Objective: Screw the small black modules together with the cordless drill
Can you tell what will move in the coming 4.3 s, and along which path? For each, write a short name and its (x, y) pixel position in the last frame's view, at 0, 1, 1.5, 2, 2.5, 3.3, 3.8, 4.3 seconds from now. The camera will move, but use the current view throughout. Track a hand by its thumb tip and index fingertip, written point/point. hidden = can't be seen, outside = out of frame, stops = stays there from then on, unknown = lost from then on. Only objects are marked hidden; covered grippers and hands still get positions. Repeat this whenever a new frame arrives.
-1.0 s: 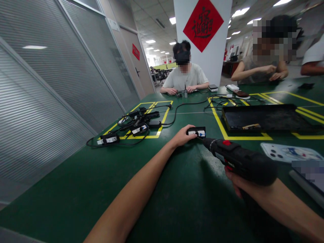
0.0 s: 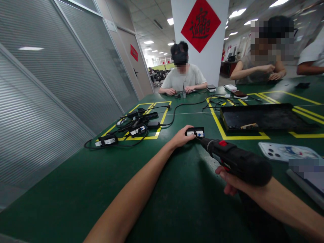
right hand: (224, 174)/(218, 169) (228, 174)/(221, 164) (226, 172)/(220, 160) (226, 173)/(221, 165) (226, 174)/(225, 180) (227, 172)/(220, 163) (227, 172)/(220, 159) (227, 172)/(223, 168)

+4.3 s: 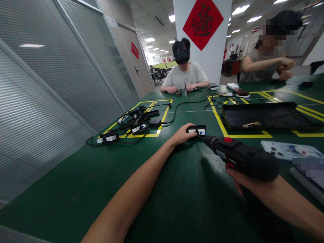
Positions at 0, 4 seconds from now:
right hand: (229, 169)/(225, 166) (227, 168)/(230, 171)

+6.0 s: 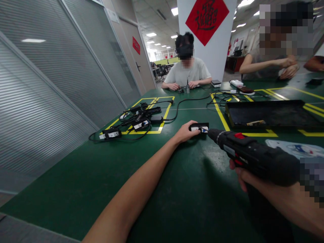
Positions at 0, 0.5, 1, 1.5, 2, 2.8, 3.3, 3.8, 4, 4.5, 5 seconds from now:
black and red cordless drill: hidden hidden (247, 157) (250, 155) stops

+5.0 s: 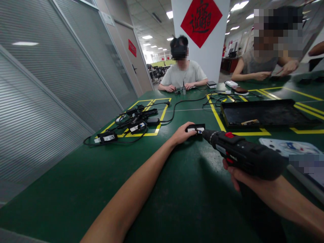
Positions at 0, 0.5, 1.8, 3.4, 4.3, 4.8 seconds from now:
right hand: (229, 165)/(230, 175) (229, 164)/(226, 171) (227, 162)/(223, 166) (225, 162)/(225, 169) unknown

